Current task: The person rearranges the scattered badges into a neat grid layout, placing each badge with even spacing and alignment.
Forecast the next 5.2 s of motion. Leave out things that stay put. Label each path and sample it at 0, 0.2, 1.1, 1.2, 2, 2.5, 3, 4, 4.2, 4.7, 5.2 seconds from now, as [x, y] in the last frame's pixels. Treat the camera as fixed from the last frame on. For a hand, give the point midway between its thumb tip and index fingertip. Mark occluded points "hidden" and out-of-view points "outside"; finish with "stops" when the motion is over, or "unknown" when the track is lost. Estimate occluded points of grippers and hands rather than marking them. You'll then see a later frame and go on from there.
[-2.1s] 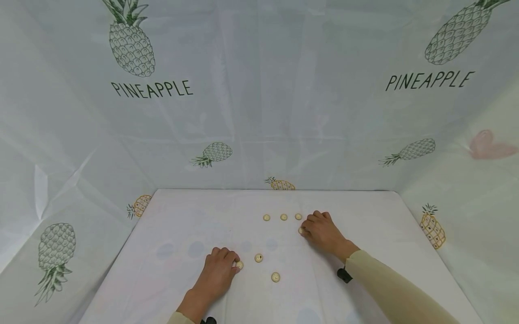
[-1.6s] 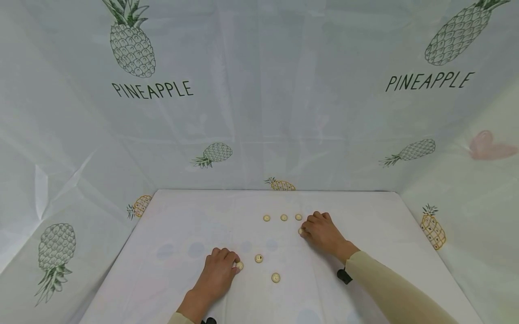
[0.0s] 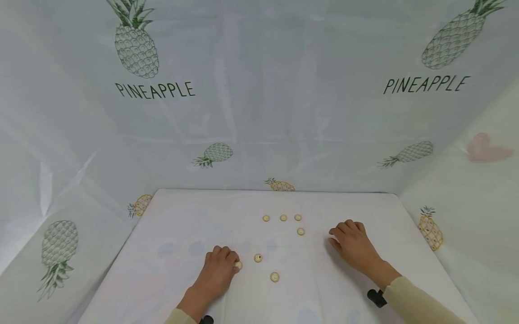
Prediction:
round gold badge: hidden [351, 256] [348, 257] [347, 256] [344, 255] [326, 242] [304, 232] [285, 231] stops
right hand: [335, 240] [351, 243] [354, 263] [354, 263] [350, 259] [331, 246] [309, 235] [288, 234] stops

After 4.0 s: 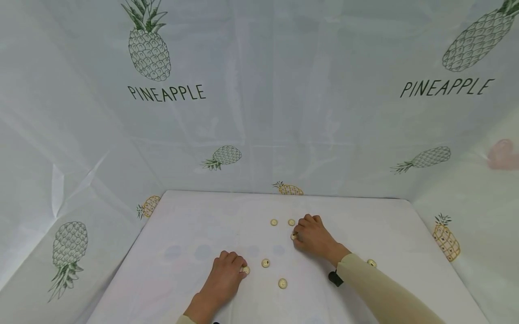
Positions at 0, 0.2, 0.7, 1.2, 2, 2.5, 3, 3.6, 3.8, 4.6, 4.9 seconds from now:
right hand: [298, 240] [297, 241] [296, 241] [298, 241] [338, 241] [380, 254] [378, 268] [377, 267] [373, 268] stops

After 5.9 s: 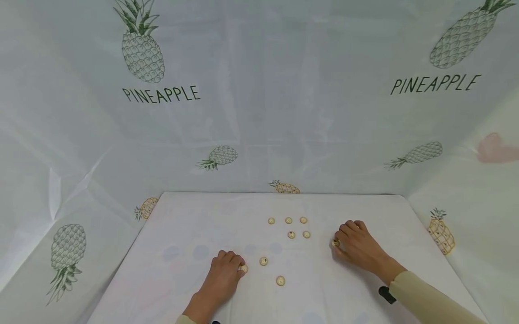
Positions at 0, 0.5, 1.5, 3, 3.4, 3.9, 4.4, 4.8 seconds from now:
round gold badge: [335, 242] [313, 234] [277, 235] stops
right hand: [341, 245] [318, 236] [281, 237] [276, 236] [278, 242] [290, 264] [282, 287] [285, 283]

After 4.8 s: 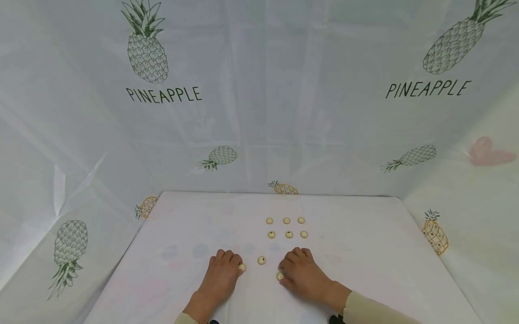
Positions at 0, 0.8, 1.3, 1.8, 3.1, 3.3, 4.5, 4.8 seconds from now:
round gold badge: [280, 275] [280, 275] [294, 258] [309, 250] stops
right hand: [282, 281] [282, 282] [299, 263] [313, 255] [311, 255] [311, 254] [265, 261] [263, 264]

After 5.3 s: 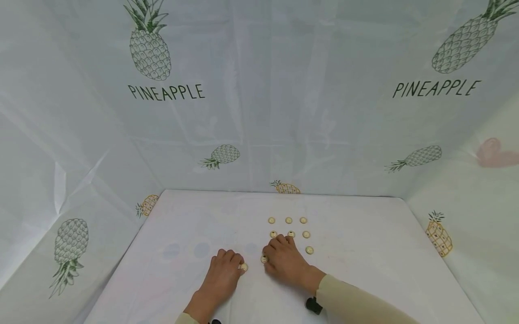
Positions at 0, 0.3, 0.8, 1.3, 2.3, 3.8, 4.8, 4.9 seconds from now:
round gold badge: [264, 259] [264, 260] [264, 260] [263, 260] [294, 251] stops
right hand: [266, 263] [265, 263] [266, 264] [267, 263] [298, 255] stops

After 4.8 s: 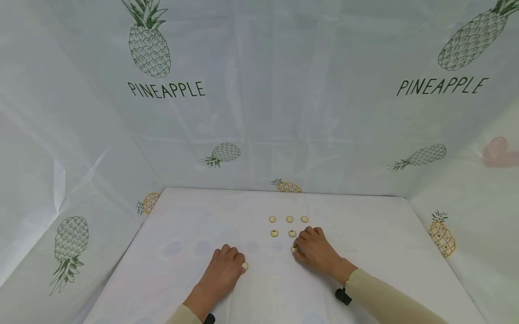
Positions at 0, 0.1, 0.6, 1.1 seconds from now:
round gold badge: [245, 265] [245, 265] [252, 257] [271, 249]
left hand: [243, 271] [243, 271] [249, 259] [270, 251]

